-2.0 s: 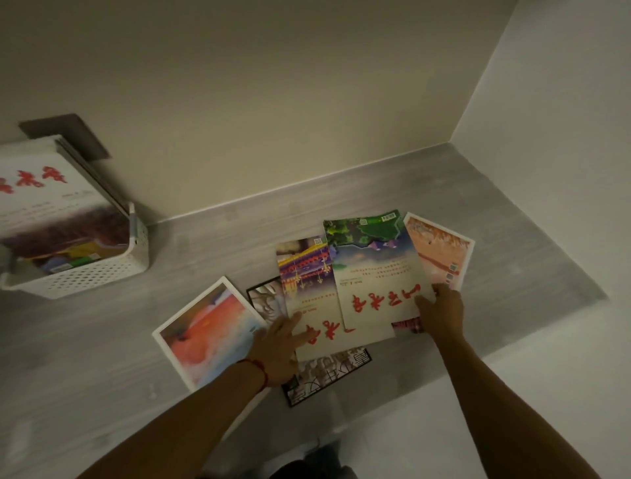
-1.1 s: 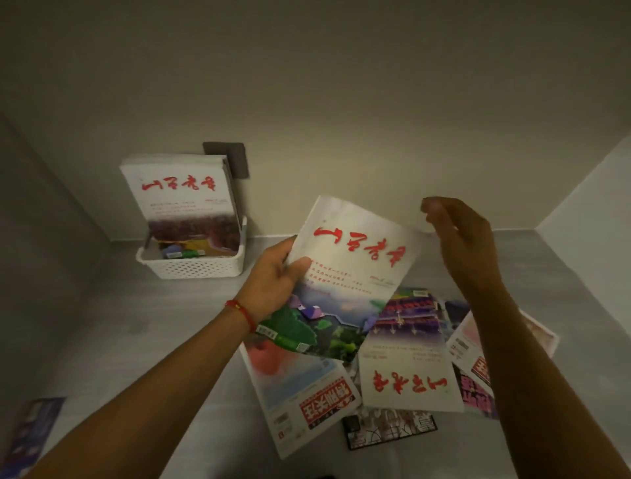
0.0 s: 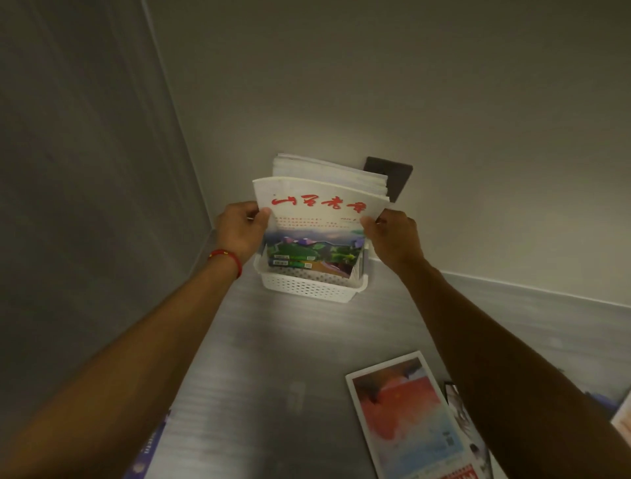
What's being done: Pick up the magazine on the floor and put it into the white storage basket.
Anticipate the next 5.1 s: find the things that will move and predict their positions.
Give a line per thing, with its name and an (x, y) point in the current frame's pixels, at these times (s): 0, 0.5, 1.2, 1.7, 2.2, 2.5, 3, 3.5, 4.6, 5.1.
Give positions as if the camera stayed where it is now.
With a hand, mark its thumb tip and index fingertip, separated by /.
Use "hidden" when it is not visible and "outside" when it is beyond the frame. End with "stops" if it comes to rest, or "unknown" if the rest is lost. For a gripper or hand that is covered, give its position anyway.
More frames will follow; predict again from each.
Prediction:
white magazine with green landscape cover: (315, 229) (316, 223) (296, 211) stops
magazine with red and blue sunset cover: (409, 425) (409, 425) (407, 442) (462, 447) (407, 364) (359, 292) (318, 227) (312, 235) (290, 222) (290, 222)
white magazine with purple night cover: (550, 428) (550, 428) (550, 428) (550, 428) (550, 428) (550, 428) (550, 428) (550, 428) (550, 428) (553, 453)
left hand: (265, 210)/(268, 218) (278, 226)/(277, 215) (383, 457)/(396, 434) (462, 420)/(462, 400) (378, 346)/(387, 331) (319, 290)/(326, 285) (279, 221)/(281, 232) (282, 234)/(282, 232) (486, 469)/(479, 437) (463, 464)/(476, 434)
right hand: (364, 217)/(365, 217) (387, 261)/(385, 244) (441, 460)/(461, 434) (510, 427)/(505, 414) (497, 378)/(473, 366) (424, 300)/(422, 293) (364, 223)/(362, 228) (351, 242)/(348, 243) outside outside

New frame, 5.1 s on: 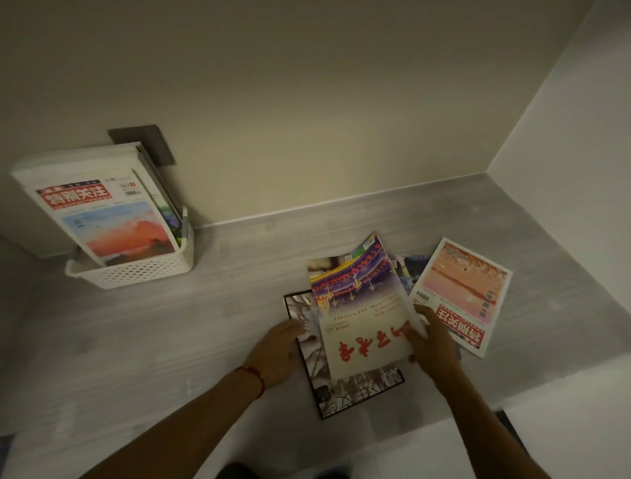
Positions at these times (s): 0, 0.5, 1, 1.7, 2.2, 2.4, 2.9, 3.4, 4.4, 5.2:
magazine with red and blue sunset cover: (110, 219) (110, 219) (110, 219) (137, 222) (124, 196) (140, 144) (228, 184) (136, 181) (123, 223) (119, 222)
white magazine with purple night cover: (361, 311) (309, 290) (147, 281) (23, 307) (8, 279) (14, 223) (113, 195) (101, 221) (162, 203) (162, 203)
left hand: (291, 351)/(304, 325) (283, 273)/(289, 239) (78, 274)/(86, 269) outside outside outside (59, 195)/(65, 191) (64, 227)/(53, 229) (78, 242)/(67, 232) (76, 229)/(68, 229)
right hand: (405, 325)/(408, 311) (321, 253)/(313, 249) (185, 242)/(213, 208) (107, 202)/(105, 174) (100, 157)/(97, 148) (128, 108)/(132, 102) (232, 154)/(229, 147) (117, 142)/(119, 137) (116, 190)/(108, 176) (121, 220)/(124, 179)

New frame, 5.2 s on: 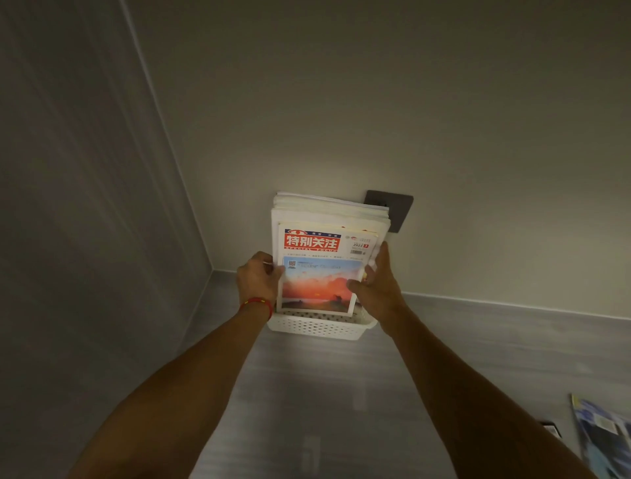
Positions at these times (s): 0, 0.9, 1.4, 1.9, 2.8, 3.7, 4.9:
magazine with peach-pink cover: hidden outside outside outside (483, 410) (319, 272) (298, 257)
colorful magazine with woman and pink title: (603, 439) (603, 439) (603, 439) (603, 439) (603, 439) (603, 439) outside
left hand: (283, 267)/(275, 264) (288, 319)/(287, 297) outside outside (434, 368)/(434, 349) (282, 268)/(288, 262) outside
right hand: (342, 280)/(362, 240) (422, 368)/(416, 346) outside outside (530, 377)/(511, 344) (361, 280)/(354, 271) outside

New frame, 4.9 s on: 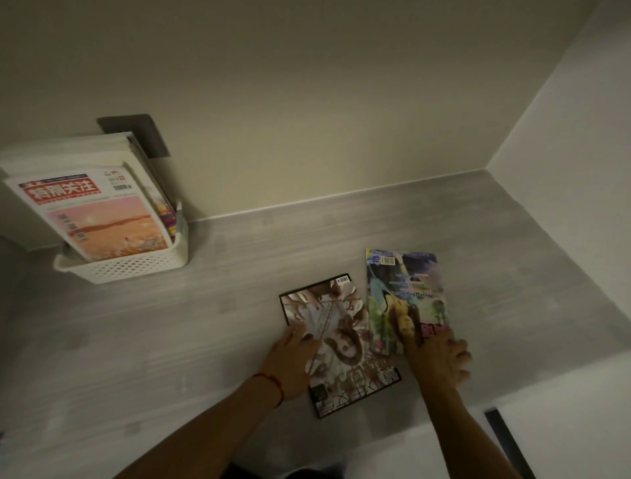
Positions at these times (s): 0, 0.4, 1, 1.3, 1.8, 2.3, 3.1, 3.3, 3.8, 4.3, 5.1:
colorful magazine with woman and pink title: (406, 300) (400, 290) (198, 277) (92, 236) (75, 213) (91, 216) (76, 224) (76, 224) (76, 224) (76, 224) hidden
black-bordered magazine with girl and hands: (338, 343) (338, 343) (338, 343) (338, 343) (338, 343) (338, 343) (303, 344) (277, 346) (177, 298) (50, 207) (109, 221)
left hand: (312, 369)/(315, 334) (306, 345)/(312, 318) (155, 252)/(163, 260) (30, 234)/(46, 227) (37, 226)/(43, 227) (63, 244)/(68, 243) (235, 350)/(252, 321) (261, 332)/(263, 293) (140, 301)/(148, 290) (8, 225)/(20, 233) (84, 240)/(58, 223)
right hand: (403, 334)/(446, 336) (426, 300)/(431, 293) (231, 224)/(243, 212) (150, 236)/(154, 235) (125, 193)/(131, 208) (157, 228)/(153, 222) (325, 333)/(336, 328) (283, 328)/(281, 313) (231, 267)/(249, 257) (111, 188)/(109, 187) (143, 225)/(175, 199)

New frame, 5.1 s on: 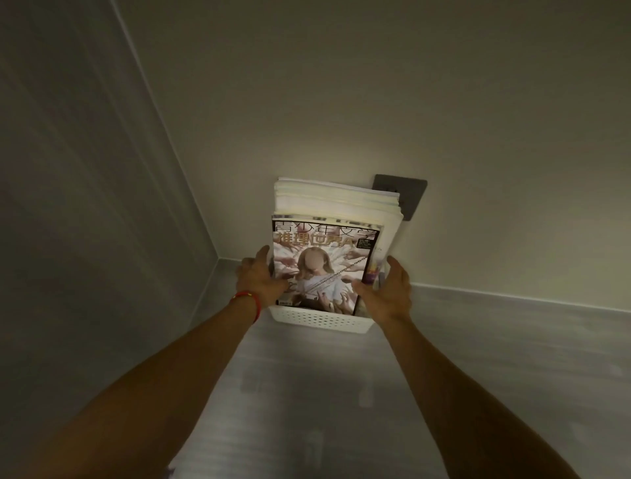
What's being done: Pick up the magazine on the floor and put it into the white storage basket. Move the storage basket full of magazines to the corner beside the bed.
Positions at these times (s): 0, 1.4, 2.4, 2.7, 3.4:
black-bordered magazine with girl and hands: (320, 267) (274, 445) outside outside outside
white plastic storage basket: (320, 318) (310, 461) outside outside outside
left hand: (291, 277)/(269, 250) (259, 475)/(206, 446) outside outside outside
right hand: (354, 283)/(387, 261) (298, 415)/(303, 357) outside/(122, 417) outside/(144, 406) outside/(79, 437)

